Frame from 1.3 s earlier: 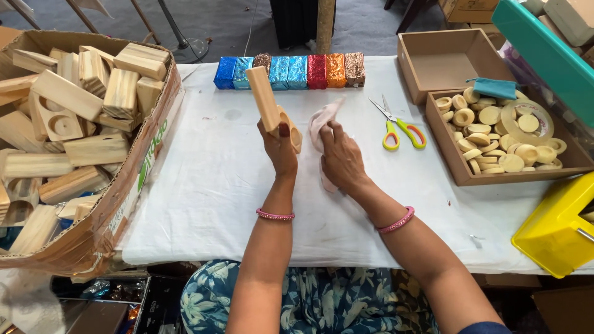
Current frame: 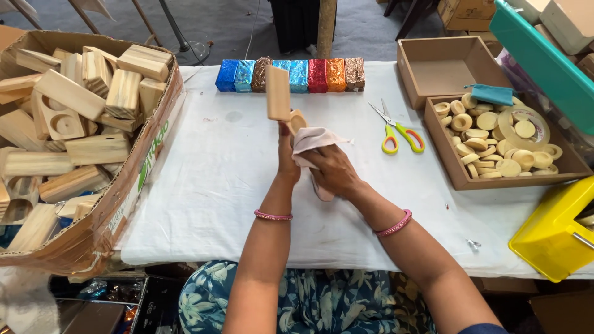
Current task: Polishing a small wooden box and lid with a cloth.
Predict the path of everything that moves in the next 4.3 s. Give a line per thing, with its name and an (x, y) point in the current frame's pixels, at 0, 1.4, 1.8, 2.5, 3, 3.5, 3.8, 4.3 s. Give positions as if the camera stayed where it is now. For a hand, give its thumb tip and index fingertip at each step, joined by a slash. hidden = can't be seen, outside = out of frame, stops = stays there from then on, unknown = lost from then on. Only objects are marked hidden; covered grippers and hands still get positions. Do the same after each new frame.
small wooden box with swivel lid: (290, 118) (316, 126) (321, 127) (307, 121) (308, 120) (291, 119) (270, 119) (309, 123)
pale pink cloth: (314, 144) (329, 166) (331, 168) (324, 170) (336, 174) (318, 167) (322, 151) (338, 141)
left hand: (283, 125)/(296, 116) (307, 124)/(318, 122) (315, 125)/(325, 131) (294, 120)/(307, 122) (293, 120)/(309, 124) (273, 122)/(294, 115) (254, 123)/(275, 113) (299, 123)/(316, 115)
right hand: (312, 166)/(299, 150) (327, 149)/(320, 139) (325, 150)/(325, 134) (317, 163)/(313, 151) (326, 147)/(321, 145) (305, 165)/(317, 131) (331, 158)/(317, 146) (347, 138)/(345, 127)

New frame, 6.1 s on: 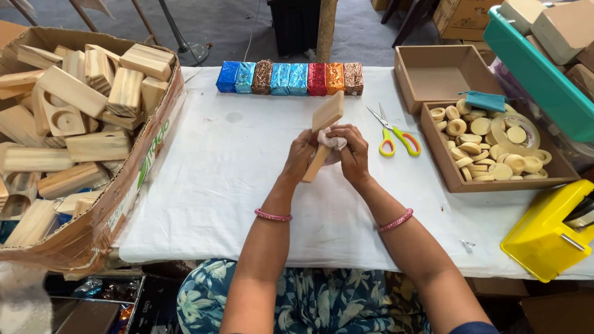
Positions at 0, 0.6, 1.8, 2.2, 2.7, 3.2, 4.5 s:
pale pink cloth: (332, 143) (328, 140) (345, 124) (344, 130) (335, 135) (352, 134) (340, 138)
left hand: (318, 136)/(324, 133) (324, 161)/(325, 127) (323, 159)/(327, 119) (321, 157)/(330, 123) (320, 155)/(330, 127) (323, 160)/(335, 129) (319, 158)/(329, 128)
right hand: (341, 143)/(330, 134) (339, 145)/(328, 137) (343, 133)/(345, 121) (346, 133)/(345, 124) (342, 139)/(340, 128) (357, 127)/(359, 121) (340, 141)/(339, 133)

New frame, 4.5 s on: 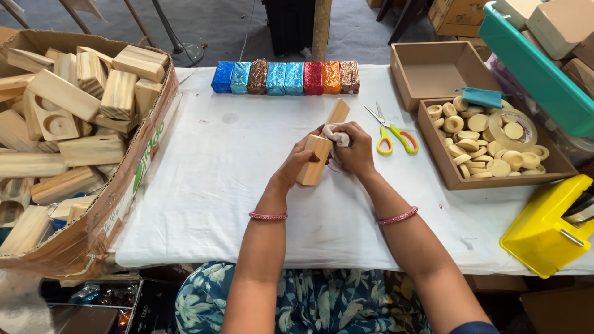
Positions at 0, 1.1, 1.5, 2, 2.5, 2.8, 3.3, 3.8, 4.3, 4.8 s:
small wooden box with swivel lid: (320, 145) (307, 132) (299, 128) (318, 138) (320, 139) (314, 134) (320, 140) (318, 138) (306, 128) (306, 128)
pale pink cloth: (336, 136) (319, 137) (317, 143) (350, 119) (376, 108) (346, 120) (352, 118) (346, 123) (326, 146) (317, 142)
left hand: (315, 157)/(324, 126) (290, 123)/(314, 115) (276, 121)/(308, 121) (297, 125)/(320, 135) (302, 126)/(322, 138) (295, 123)/(317, 134) (305, 128)/(324, 141) (301, 127)/(319, 138) (281, 121)/(307, 125) (278, 123)/(307, 124)
right hand: (336, 139)/(335, 131) (313, 156)/(304, 141) (311, 163)/(302, 155) (335, 137)/(329, 124) (355, 122)/(351, 111) (334, 139)/(329, 132) (348, 133)/(341, 118) (354, 133)/(347, 118) (319, 150)/(320, 137) (319, 151)/(318, 128)

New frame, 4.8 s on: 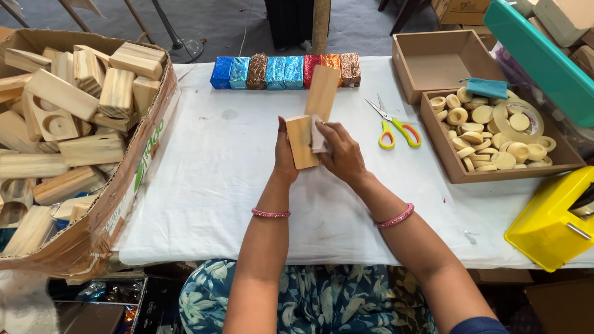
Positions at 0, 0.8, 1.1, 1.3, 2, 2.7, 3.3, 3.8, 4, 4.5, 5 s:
small wooden box with swivel lid: (307, 123) (304, 123) (304, 119) (304, 120) (285, 121) (289, 122) (294, 125) (293, 127) (303, 129) (307, 127) (299, 129)
left hand: (278, 119)/(308, 119) (285, 119)/(310, 122) (286, 119)/(305, 118) (290, 120)/(306, 120) (294, 124)/(278, 117) (295, 123)/(280, 120) (276, 122)/(300, 121) (296, 129)/(297, 111) (297, 131)/(305, 118) (306, 128)/(307, 113) (293, 123)/(301, 111)
right hand: (320, 147)/(319, 123) (311, 154)/(305, 136) (315, 150)/(305, 135) (314, 151)/(307, 136) (311, 161)/(299, 148) (309, 158)/(300, 144) (317, 153)/(306, 139) (319, 152)/(308, 137) (330, 146)/(317, 129) (324, 144)/(320, 126) (323, 143)/(317, 124)

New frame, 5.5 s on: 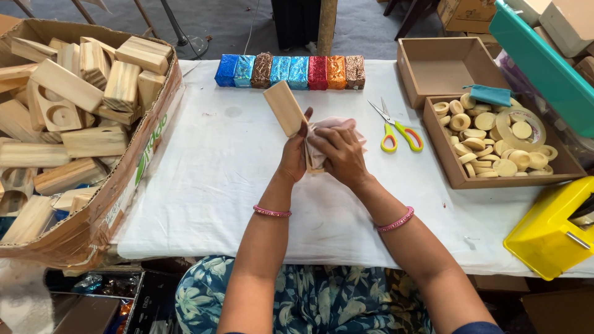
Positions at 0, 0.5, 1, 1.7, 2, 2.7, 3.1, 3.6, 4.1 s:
small wooden box with swivel lid: (304, 130) (313, 131) (333, 174) (324, 167) (334, 153) (330, 171) (333, 153) (334, 164) (327, 165)
pale pink cloth: (334, 133) (341, 124) (352, 119) (339, 124) (361, 113) (349, 118) (354, 115) (355, 119) (342, 121)
left hand: (301, 121)/(313, 107) (316, 128)/(324, 123) (344, 168)/(347, 150) (337, 162)/(339, 149) (334, 163)/(342, 140) (335, 165)/(339, 143) (335, 164)/(340, 136) (339, 170)/(345, 142) (335, 165)/(343, 143)
right hand: (320, 150)/(311, 137) (336, 141)/(329, 137) (348, 135)/(338, 119) (326, 147)/(317, 132) (346, 130)/(342, 109) (337, 141)/(329, 120) (354, 124)/(356, 102) (335, 132)/(342, 104) (335, 137)/(334, 112)

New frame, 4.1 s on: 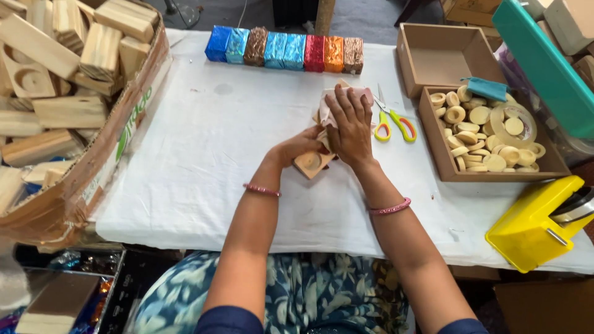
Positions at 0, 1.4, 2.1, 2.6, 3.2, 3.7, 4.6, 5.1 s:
small wooden box with swivel lid: (318, 152) (314, 118) (298, 108) (315, 114) (313, 115) (318, 117) (317, 119) (300, 101)
pale pink cloth: (338, 108) (358, 105) (323, 132) (317, 136) (321, 137) (326, 135) (320, 132) (316, 129)
left hand: (327, 153)/(337, 131) (311, 108)/(312, 99) (287, 101)/(293, 99) (306, 107)/(315, 102) (309, 109)/(317, 104) (317, 113)/(318, 107) (307, 108)/(317, 110) (288, 100)/(298, 100)
right hand: (330, 124)/(331, 97) (353, 107)/(363, 89) (317, 141)/(309, 138) (320, 132)/(313, 116) (322, 132)/(314, 123) (328, 134)/(317, 120) (324, 133)/(319, 121) (318, 128)/(322, 113)

